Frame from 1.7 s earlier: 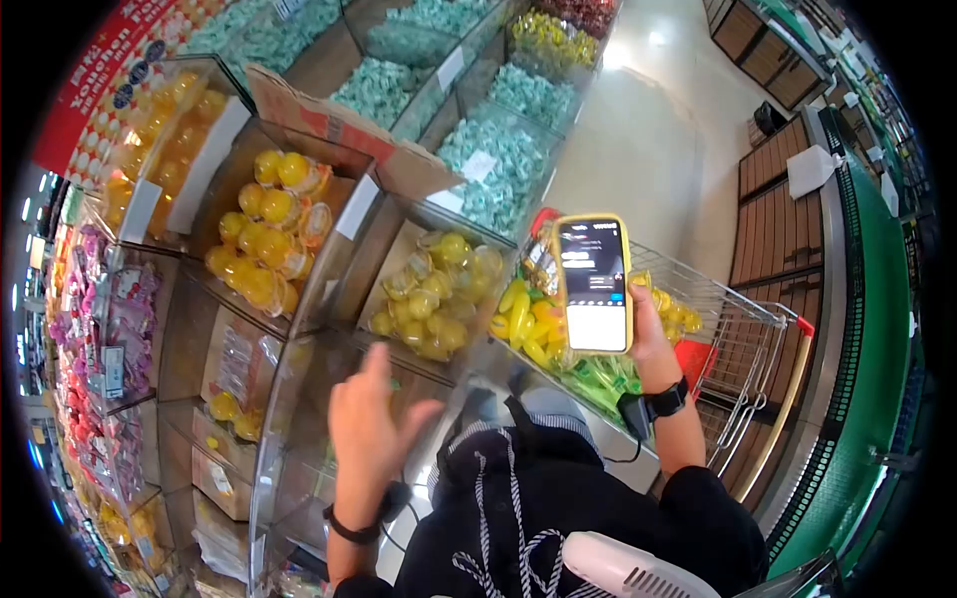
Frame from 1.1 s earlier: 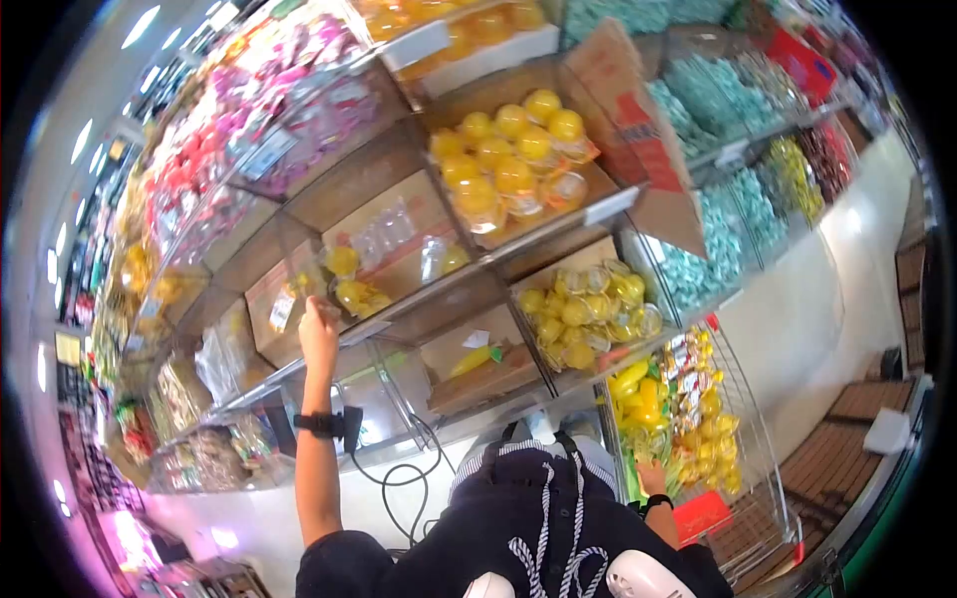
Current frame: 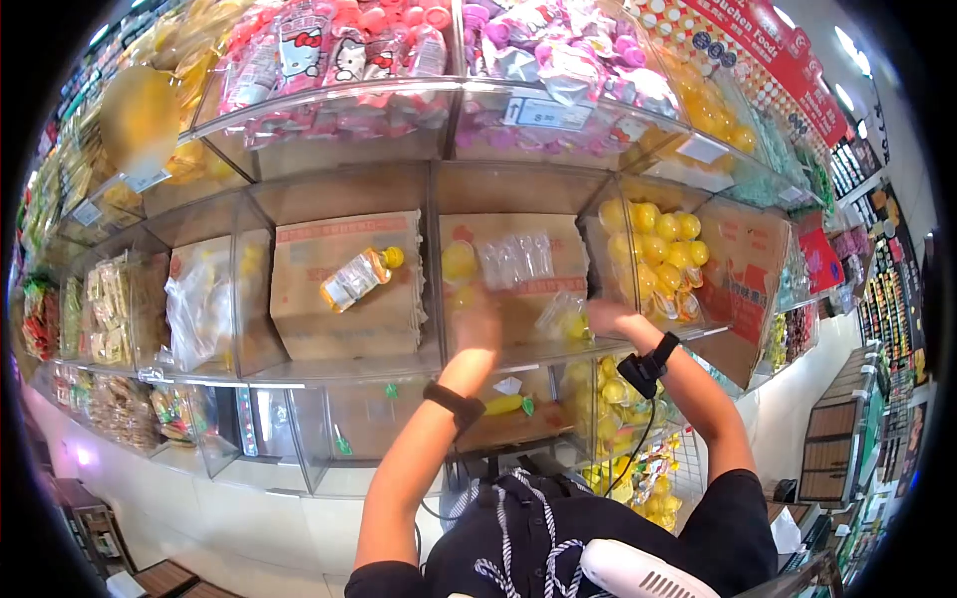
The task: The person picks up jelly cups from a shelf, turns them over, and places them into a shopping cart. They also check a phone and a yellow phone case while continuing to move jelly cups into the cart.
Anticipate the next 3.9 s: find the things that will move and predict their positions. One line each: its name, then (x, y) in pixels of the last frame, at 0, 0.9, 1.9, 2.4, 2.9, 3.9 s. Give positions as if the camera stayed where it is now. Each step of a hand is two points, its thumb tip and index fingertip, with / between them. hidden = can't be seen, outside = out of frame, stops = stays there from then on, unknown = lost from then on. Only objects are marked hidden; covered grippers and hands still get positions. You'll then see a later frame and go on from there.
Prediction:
yellow jelly cup with yellow lid: hidden (505, 288) (534, 358) (570, 405) (542, 402) (525, 393)
yellow jelly cup with yellow lid: hidden (610, 309) (619, 406) (615, 405) (590, 412) (575, 405)
yellow jelly cup with yellow lid: hidden hidden (616, 469) (603, 454) (606, 452) (586, 448)
left hand: (487, 313)/(484, 304) (514, 317)/(522, 302) (557, 401)/(515, 343) (569, 423)/(564, 379) (553, 419)/(543, 371) (535, 393)/(521, 361)
right hand: (591, 323)/(589, 322) (634, 301)/(623, 298) (616, 449)/(596, 430) (610, 415)/(596, 394) (594, 417)/(580, 392) (576, 412)/(563, 384)

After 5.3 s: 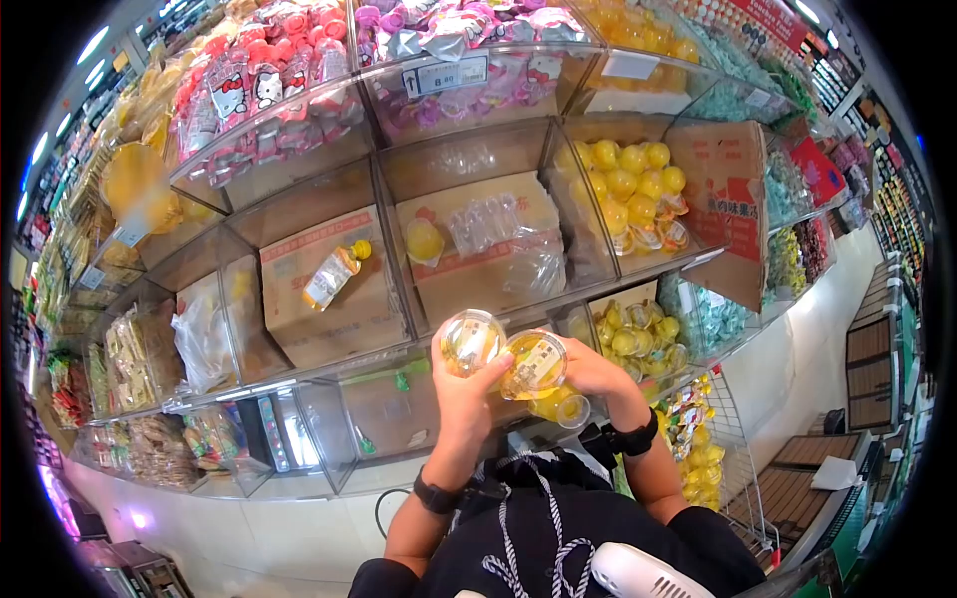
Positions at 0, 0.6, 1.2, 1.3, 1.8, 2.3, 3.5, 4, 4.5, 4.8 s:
yellow jelly cup with yellow lid: (470, 344) (433, 328) (430, 328) (423, 323) (440, 325) hidden (699, 452) (703, 453) (715, 494) hidden
yellow jelly cup with yellow lid: (534, 365) (499, 331) (480, 335) (475, 330) (486, 350) hidden hidden hidden hidden hidden
yellow jelly cup with yellow lid: (559, 404) (594, 332) (519, 337) (521, 331) (523, 322) (612, 368) (708, 507) (696, 508) (713, 506) hidden
left hand: (510, 358)/(464, 320) (475, 334)/(420, 307) (465, 331)/(415, 309) (456, 325)/(408, 305) (472, 331)/(425, 307) (584, 375)/(556, 336) (707, 448)/(695, 447) (709, 455)/(698, 448) (722, 499)/(710, 495) (698, 487)/(689, 486)
right hand: (532, 369)/(513, 339) (611, 307)/(583, 307) (491, 360)/(560, 282) (488, 360)/(535, 283) (484, 354)/(513, 288) (598, 392)/(631, 341) (708, 502)/(706, 509) (690, 506)/(698, 513) (710, 504)/(705, 507) (700, 503)/(700, 504)

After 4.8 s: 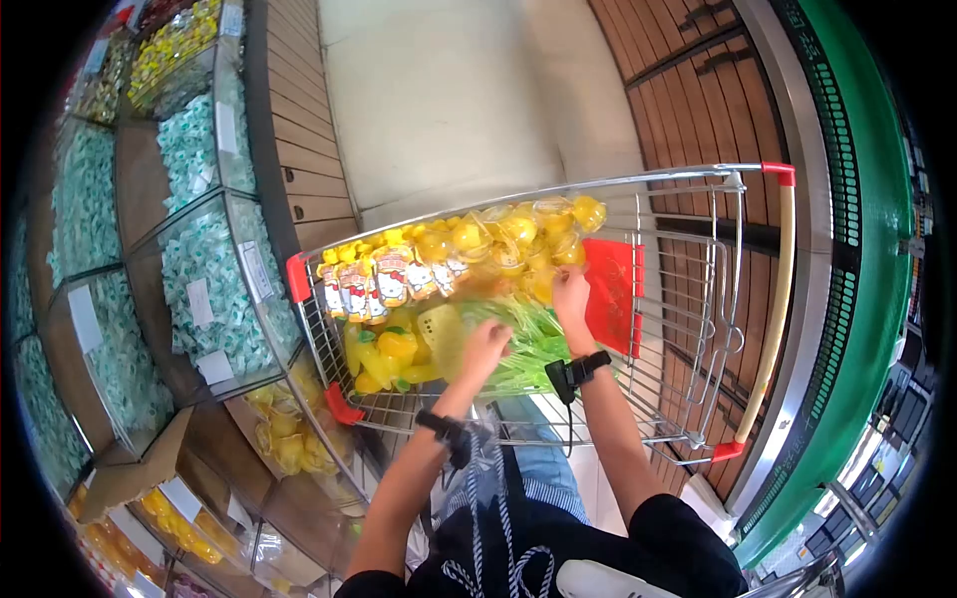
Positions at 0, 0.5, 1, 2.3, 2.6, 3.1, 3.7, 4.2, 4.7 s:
yellow jelly cup with yellow lid: (278, 586) (278, 586) (278, 586) (278, 586) (268, 573) (247, 563) (259, 588) stops
left hand: (509, 327)/(505, 327) (372, 459)/(367, 447) outside (290, 587)/(283, 580) (274, 584)/(251, 584) (256, 585)/(245, 584) outside outside outside
right hand: (559, 273)/(562, 269) (520, 262)/(550, 241) (290, 515)/(267, 509) outside outside (306, 584)/(295, 581) (259, 597)/(250, 595) (211, 553)/(191, 556) (211, 541)/(201, 542)

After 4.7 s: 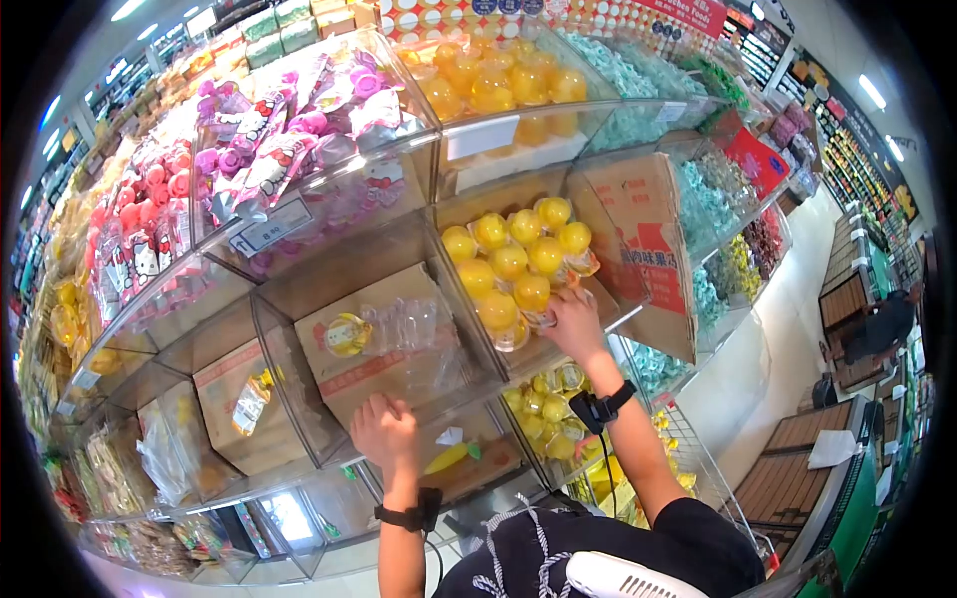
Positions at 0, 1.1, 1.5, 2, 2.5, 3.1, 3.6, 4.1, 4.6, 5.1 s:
yellow jelly cup with orange lid: (532, 295) (532, 295) (532, 295) (555, 285) (579, 299) (670, 428) (698, 474) (687, 467) (687, 483) (710, 486)
left hand: (391, 400)/(385, 402) (388, 398)/(385, 406) (390, 402)/(386, 406) (389, 401)/(385, 408) (391, 402)/(385, 405) (566, 438)/(560, 403) (698, 480)/(697, 437) (677, 432)/(718, 463) (690, 444)/(717, 484) (709, 514)/(721, 457)
right hand: (546, 331)/(555, 318) (567, 319)/(573, 278) (563, 310)/(569, 275) (550, 289)/(567, 261) (605, 295)/(582, 282) (677, 452)/(690, 403) (701, 514)/(749, 467) (721, 511)/(743, 489) (721, 519)/(737, 503) (725, 518)/(741, 501)

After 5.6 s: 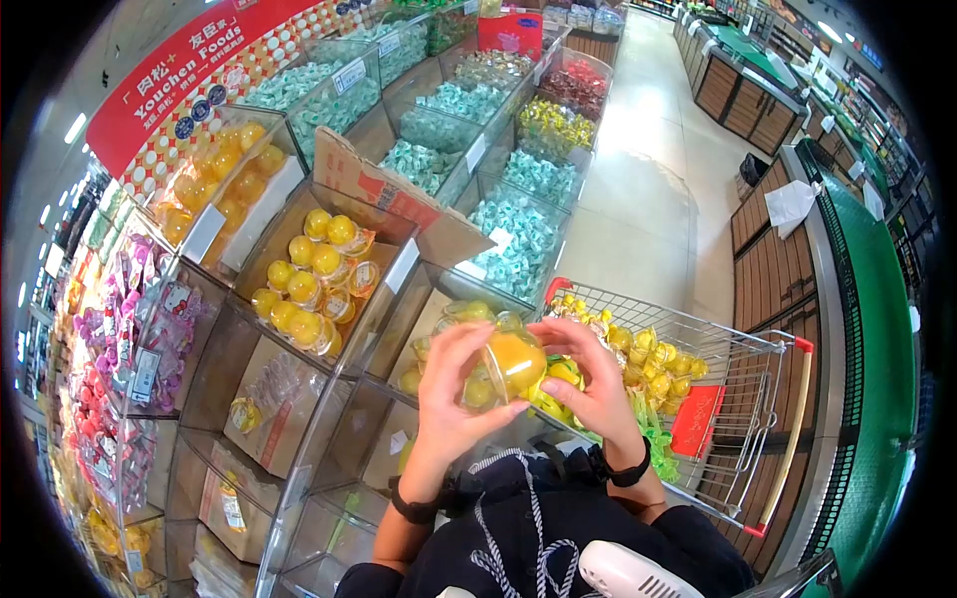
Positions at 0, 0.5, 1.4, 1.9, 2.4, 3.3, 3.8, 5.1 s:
yellow jelly cup with orange lid: (511, 363) (525, 358) (540, 360) (551, 361) (554, 354) (541, 370) (519, 364) (319, 290)
left hand: (522, 402)/(490, 331) (530, 403)/(509, 333) (502, 390)/(501, 387) (500, 383)/(507, 374) (525, 384)/(520, 373) (551, 401)/(534, 337) (522, 397)/(513, 333) (333, 289)/(324, 275)
right hand: (539, 383)/(546, 326) (572, 347)/(534, 327) (580, 374)/(550, 329) (575, 383)/(562, 332) (573, 344)/(550, 324) (563, 362)/(542, 348) (544, 349)/(524, 345) (564, 350)/(552, 340)

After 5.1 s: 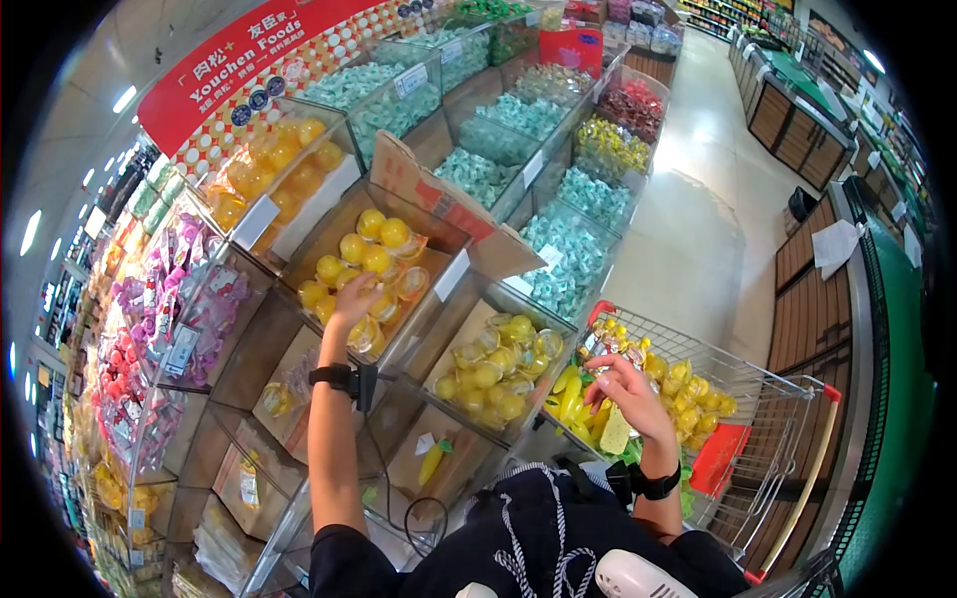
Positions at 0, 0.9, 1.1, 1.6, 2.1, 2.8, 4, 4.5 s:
yellow jelly cup with orange lid: (360, 332) (357, 319) (352, 301) (513, 349) (515, 371) (589, 374) (535, 424) (562, 382)
yellow jelly cup with orange lid: hidden hidden (367, 333) (367, 333) (367, 333) (361, 324) (476, 430) (485, 439)
left hand: (382, 290)/(373, 275) (353, 328)/(350, 307) (347, 323)/(337, 298) (480, 356)/(498, 325) (491, 373)/(516, 336) (384, 329)/(369, 318) (509, 423)/(497, 367) (523, 429)/(518, 391)
right hand: (601, 379)/(591, 368) (647, 365)/(650, 354) (648, 362)/(650, 353) (529, 390)/(543, 319) (522, 415)/(538, 332) (590, 397)/(609, 336) (559, 412)/(559, 345) (588, 365)/(581, 329)

